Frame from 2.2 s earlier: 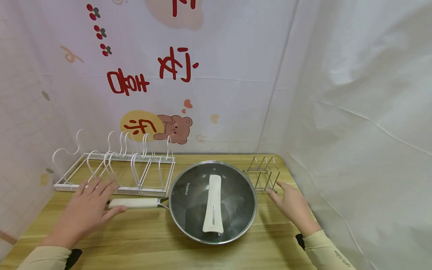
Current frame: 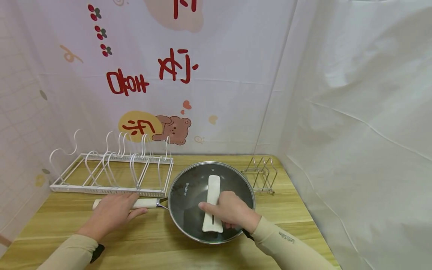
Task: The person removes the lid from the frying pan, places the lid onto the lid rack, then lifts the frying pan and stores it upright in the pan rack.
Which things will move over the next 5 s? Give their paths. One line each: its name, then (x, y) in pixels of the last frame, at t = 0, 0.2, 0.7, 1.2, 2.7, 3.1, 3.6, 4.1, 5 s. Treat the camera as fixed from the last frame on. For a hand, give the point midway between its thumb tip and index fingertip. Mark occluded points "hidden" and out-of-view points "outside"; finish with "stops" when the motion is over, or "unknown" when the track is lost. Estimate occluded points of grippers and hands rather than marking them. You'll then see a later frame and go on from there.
glass pan lid with white handle: (212, 202) (212, 202) (212, 203) (212, 202) (212, 202) (211, 202) (212, 198) (208, 200) (205, 196)
right hand: (210, 214) (210, 214) (211, 212) (209, 212) (219, 209) (219, 209) (221, 205) (219, 206) (222, 203)

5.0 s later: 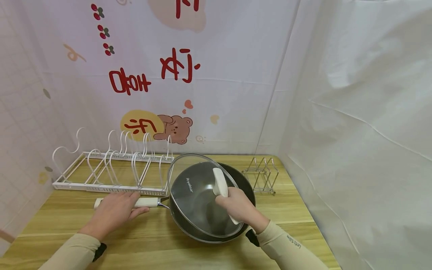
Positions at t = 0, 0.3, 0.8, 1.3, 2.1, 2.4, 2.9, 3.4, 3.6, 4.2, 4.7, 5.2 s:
glass pan lid with white handle: (206, 196) (207, 195) (207, 194) (207, 193) (209, 191) (211, 191) (214, 189) (216, 188) (219, 186) (222, 185) (225, 184) (226, 183)
right hand: (223, 203) (223, 203) (224, 203) (224, 202) (224, 202) (226, 204) (226, 203) (229, 203) (231, 203) (234, 203) (237, 203) (238, 202)

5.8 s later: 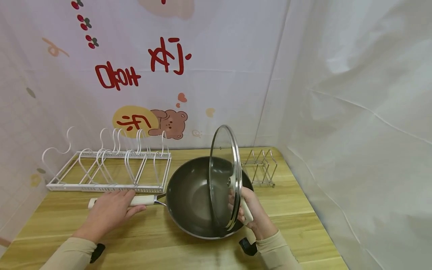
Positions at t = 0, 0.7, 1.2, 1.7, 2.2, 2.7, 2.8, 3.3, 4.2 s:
glass pan lid with white handle: (225, 178) (230, 177) (232, 175) (234, 174) (237, 173) (239, 172) (239, 171) (244, 169) (252, 165)
left hand: (137, 207) (151, 201) (159, 194) (170, 191) (175, 190) (183, 189) (185, 189) (193, 189) (205, 192)
right hand: (234, 195) (239, 196) (240, 194) (242, 196) (245, 195) (247, 194) (248, 194) (251, 191) (258, 187)

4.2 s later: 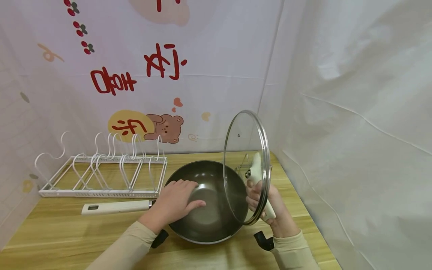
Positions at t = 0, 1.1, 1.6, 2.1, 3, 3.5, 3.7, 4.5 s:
glass pan lid with white handle: (247, 168) (263, 159) (272, 152) (281, 148) (280, 145) (280, 143) (279, 143) (270, 145)
left hand: (201, 196) (223, 178) (237, 178) (251, 178) (256, 175) stops
right hand: (253, 190) (269, 183) (276, 177) (286, 171) (287, 168) (287, 165) (286, 164) (278, 161)

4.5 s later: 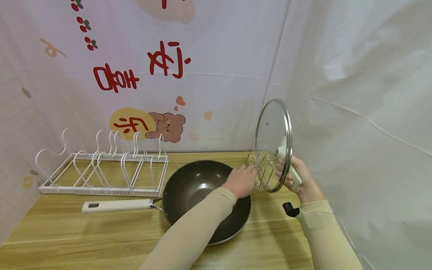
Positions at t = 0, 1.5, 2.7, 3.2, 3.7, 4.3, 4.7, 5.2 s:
glass pan lid with white handle: (273, 146) (265, 151) stops
left hand: (258, 176) (257, 173) (256, 174) (257, 174) (256, 174) (253, 180) (227, 187) (180, 187)
right hand: (282, 163) (274, 165) (276, 166) (275, 164) (276, 163) (280, 163) (285, 165) (297, 159)

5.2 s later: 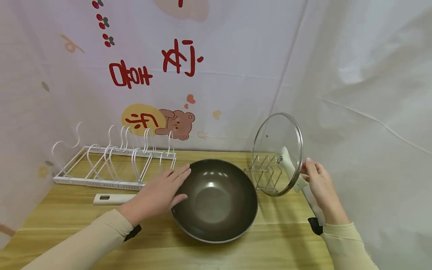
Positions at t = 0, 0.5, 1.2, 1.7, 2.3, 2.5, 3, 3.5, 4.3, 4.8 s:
left hand: (189, 184) (177, 189) (168, 194) (160, 193) (154, 195) (153, 195) (152, 196) (151, 196) (153, 201) (152, 205)
right hand: (307, 162) (310, 159) (303, 165) (277, 180) (266, 190) (262, 194) (259, 199) (257, 203) (253, 218) (250, 223)

